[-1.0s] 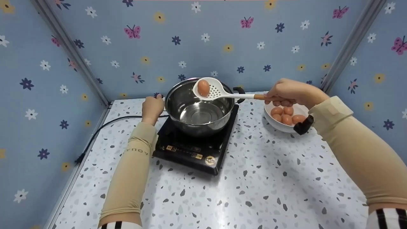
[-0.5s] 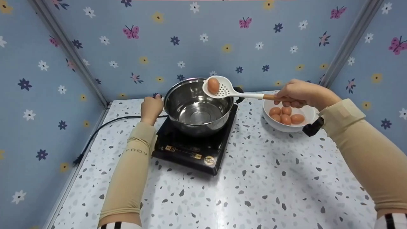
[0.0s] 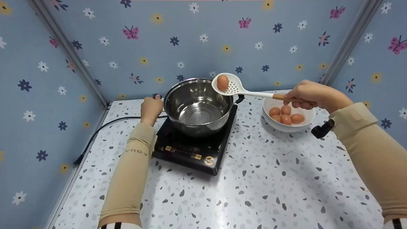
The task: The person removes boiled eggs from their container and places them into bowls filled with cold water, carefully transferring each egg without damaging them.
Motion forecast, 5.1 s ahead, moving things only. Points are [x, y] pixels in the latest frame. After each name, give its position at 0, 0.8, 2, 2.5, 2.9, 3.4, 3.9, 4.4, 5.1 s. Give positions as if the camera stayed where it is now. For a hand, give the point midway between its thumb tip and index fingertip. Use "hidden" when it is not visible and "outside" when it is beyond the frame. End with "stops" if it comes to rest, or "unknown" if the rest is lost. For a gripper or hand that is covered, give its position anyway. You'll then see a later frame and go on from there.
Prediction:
white slotted spoon with wooden handle: [256, 94] [275, 91] [305, 105] [313, 112] [314, 113] [311, 110] [307, 108] [295, 105] [274, 106]
brown egg: [223, 83] [255, 80] [281, 92] [290, 101] [285, 101] [283, 103] [281, 105] stops
right hand: [279, 98] [295, 98] [322, 111] [331, 118] [332, 119] [329, 117] [325, 115] [311, 114] [290, 118]

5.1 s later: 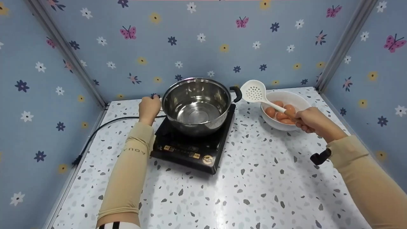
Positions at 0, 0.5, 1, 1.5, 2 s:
white slotted spoon with wooden handle: [272, 105] [262, 106] [256, 113] [256, 120] hidden
right hand: [287, 116] [268, 116] [260, 125] [257, 134] unknown

